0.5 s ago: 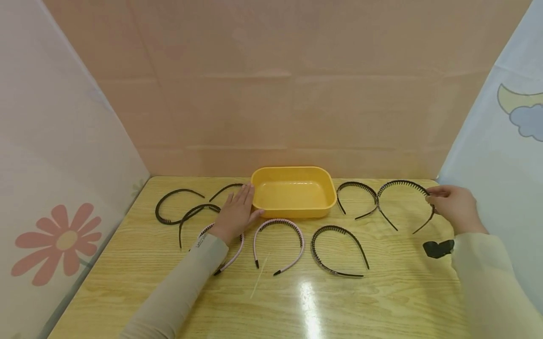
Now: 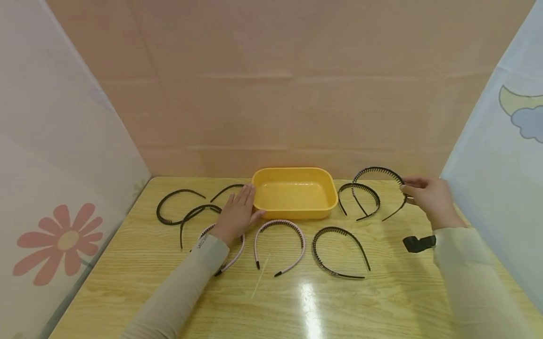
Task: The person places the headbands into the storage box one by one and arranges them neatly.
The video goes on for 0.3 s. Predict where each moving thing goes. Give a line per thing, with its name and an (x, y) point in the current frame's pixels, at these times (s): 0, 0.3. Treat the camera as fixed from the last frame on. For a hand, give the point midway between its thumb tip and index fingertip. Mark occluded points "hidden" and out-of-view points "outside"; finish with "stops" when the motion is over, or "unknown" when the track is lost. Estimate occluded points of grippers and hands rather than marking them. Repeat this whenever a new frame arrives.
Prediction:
black toothed headband: (379, 191) (362, 186)
right hand: (408, 182) (393, 178)

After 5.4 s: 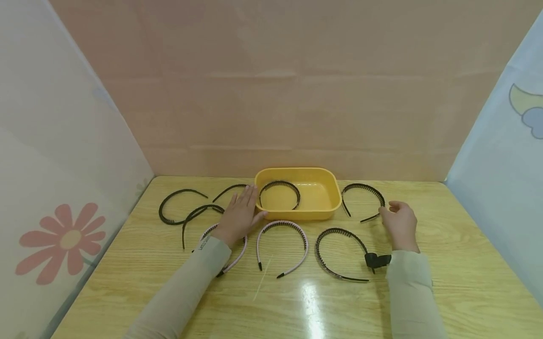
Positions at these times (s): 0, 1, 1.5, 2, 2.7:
black toothed headband: (363, 202) (364, 202) (363, 201) (362, 195) (364, 182)
right hand: (394, 206) (389, 212) (389, 209) (388, 203) (392, 189)

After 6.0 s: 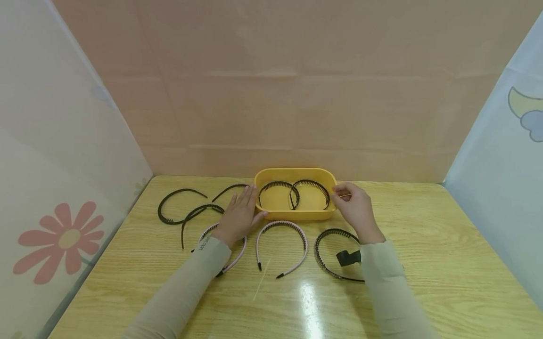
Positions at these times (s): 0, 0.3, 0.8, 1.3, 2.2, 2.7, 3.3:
black toothed headband: (342, 254) (342, 254) (342, 254) (342, 255) (341, 257) (330, 251) (321, 225)

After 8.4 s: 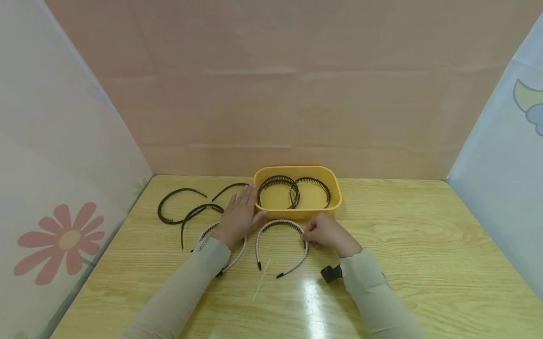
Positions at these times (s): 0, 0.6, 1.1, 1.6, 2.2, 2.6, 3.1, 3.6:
pink headband with black tips: (282, 247) (283, 247) (276, 249) (278, 249) (285, 250) (289, 242) (296, 226) (301, 205)
right hand: (308, 242) (310, 239) (308, 236) (304, 243) (307, 233) (313, 223) (323, 211) (329, 194)

